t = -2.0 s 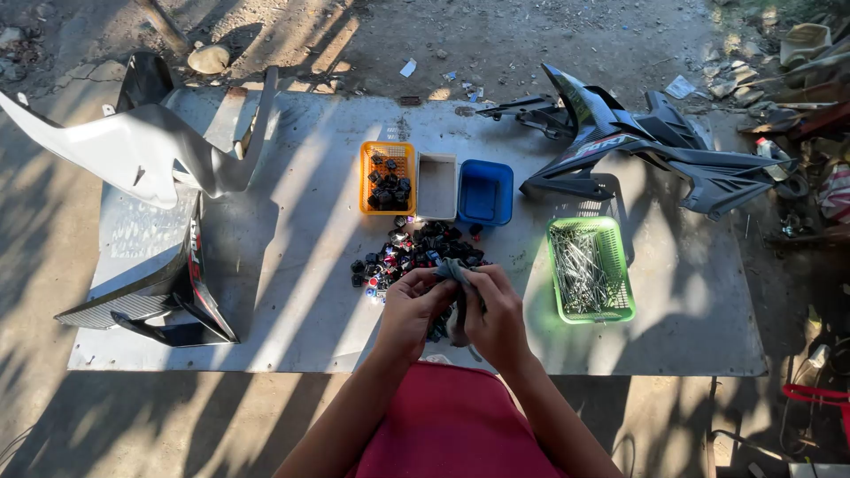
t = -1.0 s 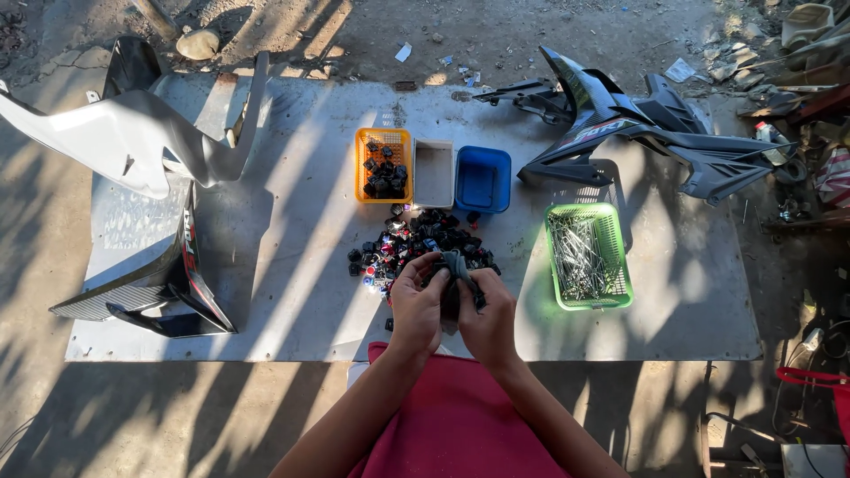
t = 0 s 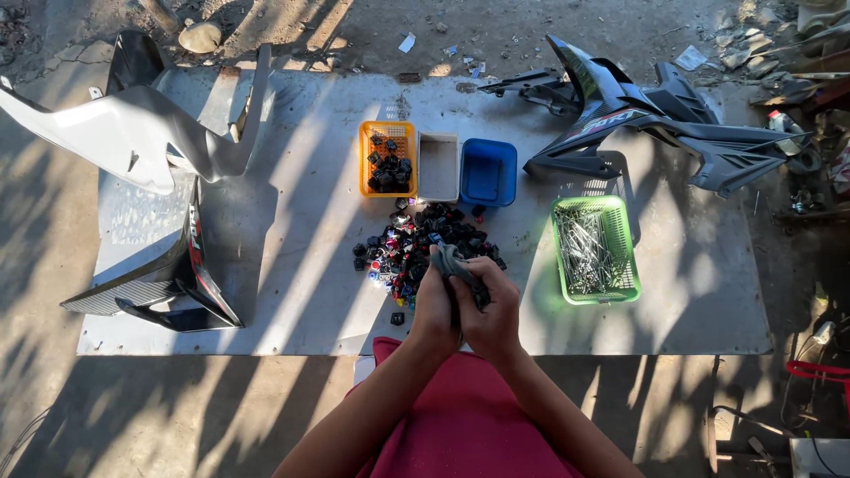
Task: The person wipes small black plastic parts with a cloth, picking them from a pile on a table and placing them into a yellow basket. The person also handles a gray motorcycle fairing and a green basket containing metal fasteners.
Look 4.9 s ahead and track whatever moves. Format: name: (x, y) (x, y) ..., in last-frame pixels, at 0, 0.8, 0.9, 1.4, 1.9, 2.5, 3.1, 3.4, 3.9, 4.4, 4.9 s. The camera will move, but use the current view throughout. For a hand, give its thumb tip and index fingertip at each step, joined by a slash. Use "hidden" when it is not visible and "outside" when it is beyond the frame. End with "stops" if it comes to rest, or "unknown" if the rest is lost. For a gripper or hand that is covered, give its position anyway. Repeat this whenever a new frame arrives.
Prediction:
gray-green cloth: (454, 268) (455, 245) (428, 253) (433, 220) (418, 228) (420, 231) (441, 261) (455, 272) (456, 264) (448, 235) (442, 248)
small black plastic part: hidden hidden hidden hidden hidden (410, 248) (436, 292) (441, 289) (434, 274) (431, 270) (428, 267)
left hand: (445, 255)/(457, 261) (428, 254)/(452, 258) (418, 252)/(438, 254) (381, 194)/(379, 196) (375, 215)/(365, 209) (406, 250)/(411, 239) (436, 297)/(435, 281) (442, 290)/(444, 278) (432, 278)/(432, 259) (421, 251)/(439, 246) (416, 238)/(427, 257)
right hand: (450, 274)/(450, 275) (458, 255)/(460, 258) (430, 261)/(427, 261) (454, 197)/(453, 205) (431, 203)/(416, 209) (424, 233)/(423, 230) (447, 291)/(442, 282) (458, 291)/(452, 285) (481, 259)/(475, 246) (435, 266)/(425, 255) (435, 257)/(424, 248)

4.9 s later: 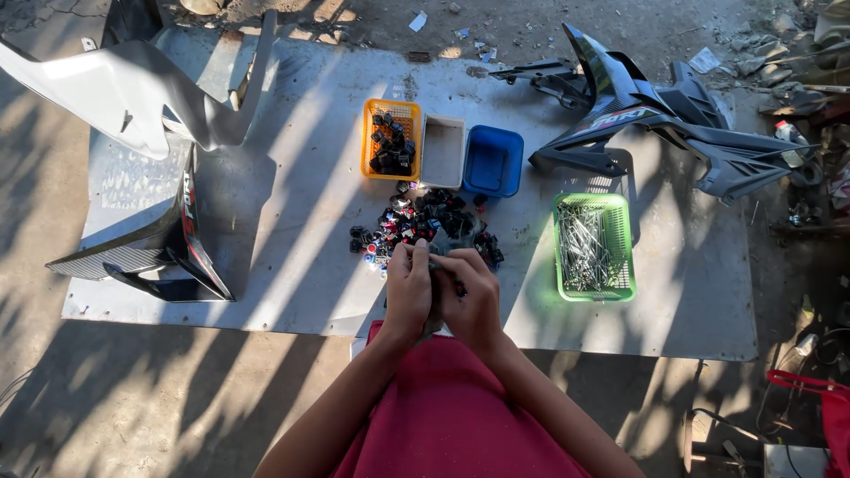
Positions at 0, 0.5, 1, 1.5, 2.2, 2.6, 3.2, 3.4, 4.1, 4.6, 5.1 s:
gray-green cloth: (446, 255) (458, 244) (460, 253) (453, 225) (427, 259) (428, 266) (436, 259) (450, 247) (480, 270) (468, 278) (465, 266)
small black plastic part: (430, 271) (427, 267) (450, 260) (447, 248) (392, 171) (374, 145) hidden hidden hidden hidden hidden
small black plastic part: hidden hidden hidden hidden hidden hidden (416, 212) (437, 242) (462, 261) (457, 267) hidden
left hand: (420, 241)/(430, 261) (419, 233)/(438, 243) (438, 229)/(452, 254) (417, 213)/(446, 251) (362, 223)/(381, 252) (365, 134)/(372, 149) (422, 215)/(418, 209) (439, 244)/(440, 235) (461, 261)/(463, 251) (455, 272)/(459, 255) (463, 251)/(468, 243)
right hand: (439, 265)/(428, 255) (443, 274)/(443, 266) (459, 249)/(460, 250) (451, 269)/(443, 271) (440, 246)/(435, 250) (457, 249)/(459, 242) (457, 255)/(465, 238) (456, 248)/(458, 241) (501, 245)/(501, 245) (488, 244)/(481, 249) (486, 256)/(467, 253)

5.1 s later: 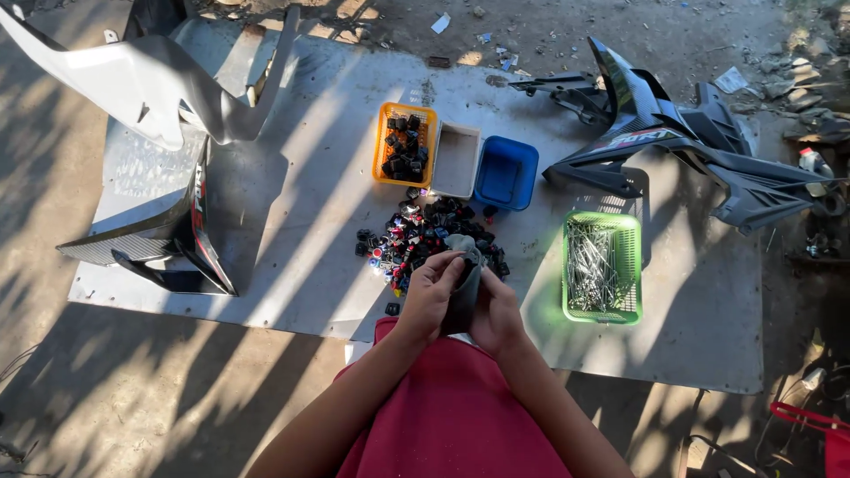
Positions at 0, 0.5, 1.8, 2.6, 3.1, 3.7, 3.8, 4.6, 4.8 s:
gray-green cloth: (462, 276) (469, 272) (447, 255) (443, 265) (461, 312) (455, 294) (457, 291) (453, 318) (446, 315)
small black plastic part: hidden hidden hidden (432, 260) (436, 267) (442, 277) (443, 278) (440, 267) (439, 263)
left hand: (460, 261)/(467, 254) (467, 280)/(467, 263) (383, 160)/(367, 151) (438, 262)/(436, 261) (444, 293)/(456, 290) (431, 270)/(450, 271) (427, 268)/(448, 267) (422, 250)/(442, 257) (420, 245)/(446, 256)
right hand: (484, 267)/(465, 264) (486, 268)/(473, 274) (481, 243)/(485, 251) (456, 271)/(458, 261) (451, 310)/(450, 293) (443, 285)/(438, 282) (472, 267)/(469, 267) (447, 290)/(440, 292) (447, 288)/(440, 286)

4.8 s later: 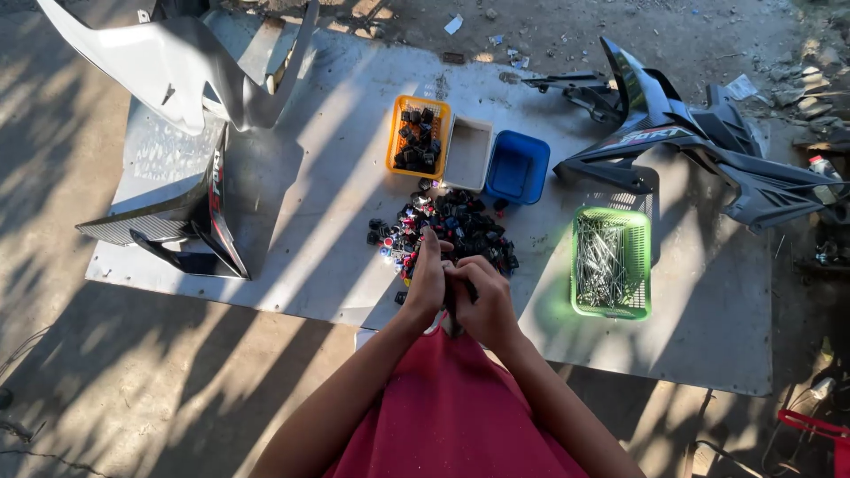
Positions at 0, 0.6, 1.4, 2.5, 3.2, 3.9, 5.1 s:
gray-green cloth: (452, 303) (454, 297) (442, 236) (481, 267) (462, 267) (467, 251) (463, 229)
left hand: (427, 233)/(452, 245) (442, 236)/(454, 223) (429, 198)/(443, 198) (473, 225)/(475, 209) (440, 251)/(457, 261) (445, 217)/(466, 237) (445, 202)/(479, 234)
right hand: (453, 275)/(446, 273) (459, 272)/(448, 266) (450, 220)/(442, 218) (504, 278)/(513, 262) (454, 274)/(449, 260) (462, 262)/(456, 257) (460, 234)/(459, 228)

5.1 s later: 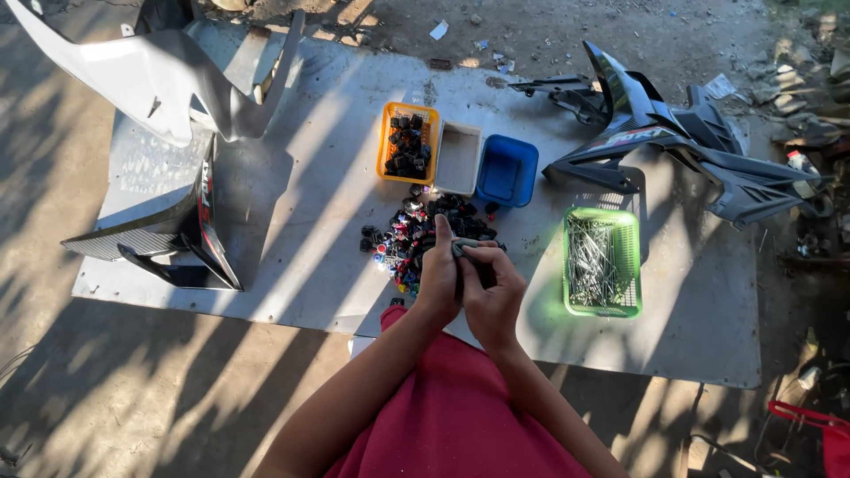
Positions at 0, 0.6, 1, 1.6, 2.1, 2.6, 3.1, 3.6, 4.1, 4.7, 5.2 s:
gray-green cloth: (464, 251) (459, 261) (469, 293) (472, 260) (469, 260) (467, 266) (475, 268) (478, 276) (490, 264) (476, 266) (466, 275)
small black plastic part: hidden (450, 267) (454, 252) (454, 255) (454, 258) (454, 258) (389, 186) hidden hidden hidden hidden
small black plastic part: hidden hidden hidden hidden hidden hidden hidden hidden (472, 238) (444, 255) (437, 269)
left hand: (445, 224)/(478, 254) (422, 224)/(475, 240) (423, 224)/(466, 241) (458, 239)/(476, 255) (476, 256)/(474, 246) (462, 265)/(461, 248) (400, 190)/(391, 189) (461, 217)/(461, 219) (474, 241)/(474, 231) (432, 254)/(442, 240) (415, 234)/(439, 254)
right hand: (461, 255)/(460, 249) (468, 268)/(463, 266) (484, 267)/(476, 264) (473, 259)/(470, 258) (473, 262)/(466, 257) (476, 254)/(468, 253) (488, 258)/(482, 258) (511, 262)/(501, 260) (499, 263)/(505, 253) (477, 293)/(470, 284) (475, 279)/(470, 275)

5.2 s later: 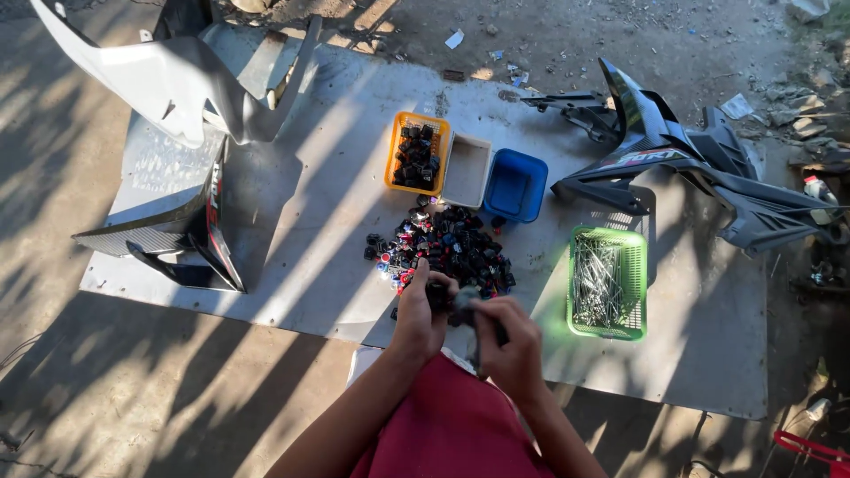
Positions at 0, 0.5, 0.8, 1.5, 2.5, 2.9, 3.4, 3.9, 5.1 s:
gray-green cloth: (466, 308) (455, 304) (464, 293) (457, 302) (465, 317) (460, 295) (458, 295) (442, 318) (484, 291)
left hand: (417, 259)/(440, 281) (431, 260)/(455, 287) (422, 254)/(450, 276) (430, 251)/(451, 299) (449, 250)/(459, 281) (442, 244)/(456, 279) (460, 253)/(481, 261) (425, 238)/(437, 237) (495, 235)/(497, 229)
right hand: (475, 312)/(470, 309) (472, 287)/(463, 289) (476, 286)/(474, 289) (470, 299)/(463, 305) (480, 301)/(473, 301) (468, 293)/(462, 307) (471, 293)/(467, 300) (460, 309)/(460, 309) (504, 285)/(506, 282)

